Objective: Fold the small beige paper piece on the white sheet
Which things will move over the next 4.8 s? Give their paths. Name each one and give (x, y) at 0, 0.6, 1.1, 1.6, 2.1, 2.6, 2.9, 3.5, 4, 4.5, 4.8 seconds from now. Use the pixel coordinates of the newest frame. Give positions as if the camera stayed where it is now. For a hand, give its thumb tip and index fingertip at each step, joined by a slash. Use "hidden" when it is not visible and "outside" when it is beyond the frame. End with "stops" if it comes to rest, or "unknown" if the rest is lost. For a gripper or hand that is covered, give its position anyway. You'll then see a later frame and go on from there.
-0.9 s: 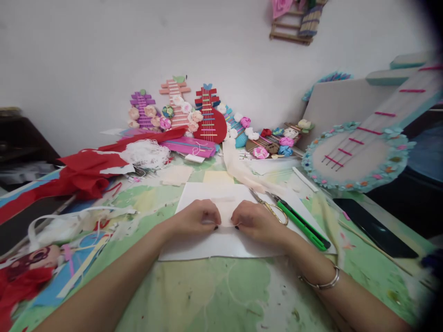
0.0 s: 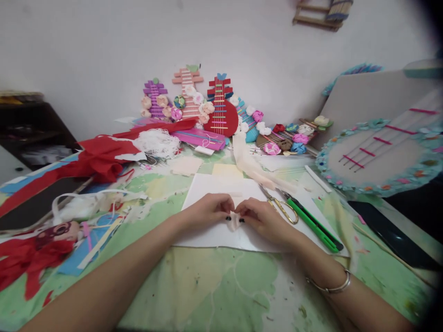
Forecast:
left hand: (228, 215)/(232, 215) (226, 217)/(231, 216) (227, 224)/(230, 230) (227, 216)/(231, 216) (224, 218)/(229, 216) (223, 218)/(229, 220) (222, 218)/(229, 220) (223, 219)/(228, 220) (227, 229)/(228, 221) (226, 229)/(228, 221) (233, 260)/(236, 234)
right hand: (244, 217)/(237, 217) (244, 220)/(240, 220) (245, 220)/(239, 219) (242, 219)/(237, 219) (240, 219)/(236, 221) (241, 219)/(235, 220) (241, 219)/(234, 220) (240, 220)/(228, 223) stops

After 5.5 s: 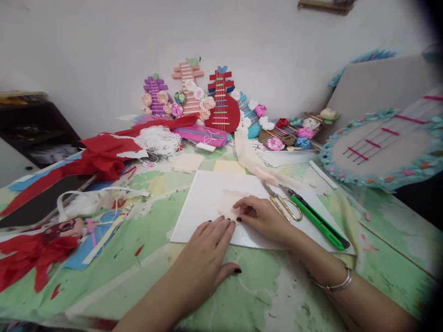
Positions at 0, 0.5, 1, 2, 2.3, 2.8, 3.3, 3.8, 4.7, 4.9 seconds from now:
left hand: (239, 265)/(238, 225) (239, 265)/(238, 226) (237, 265)/(238, 229) (236, 266)/(240, 227) (237, 264)/(240, 228) (233, 266)/(241, 237) (234, 263)/(241, 233) (240, 270)/(242, 230) (242, 275)/(242, 231) (243, 274)/(240, 235)
right hand: (243, 216)/(234, 209) (243, 216)/(235, 211) (242, 216)/(235, 213) (242, 216)/(232, 220) (242, 217)/(230, 220) (243, 217)/(231, 219) (242, 217)/(231, 220) (249, 208)/(239, 205) (245, 219)/(230, 219) (259, 205)/(239, 202)

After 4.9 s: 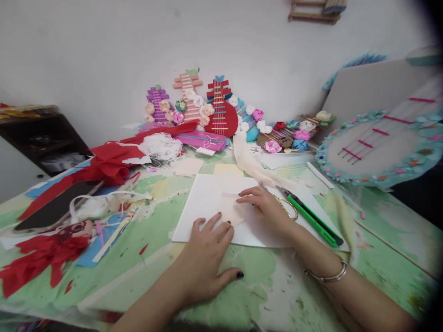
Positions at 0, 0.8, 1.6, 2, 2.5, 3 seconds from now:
left hand: (240, 271)/(238, 234) (230, 217)/(227, 205) (226, 210)/(227, 215) (226, 217)/(231, 219) (228, 218)/(231, 217) (223, 217)/(230, 227)
right hand: (257, 206)/(237, 204) (246, 208)/(237, 208) (248, 210)/(241, 203) (252, 214)/(246, 214) (251, 212)/(247, 213) (250, 222)/(241, 227)

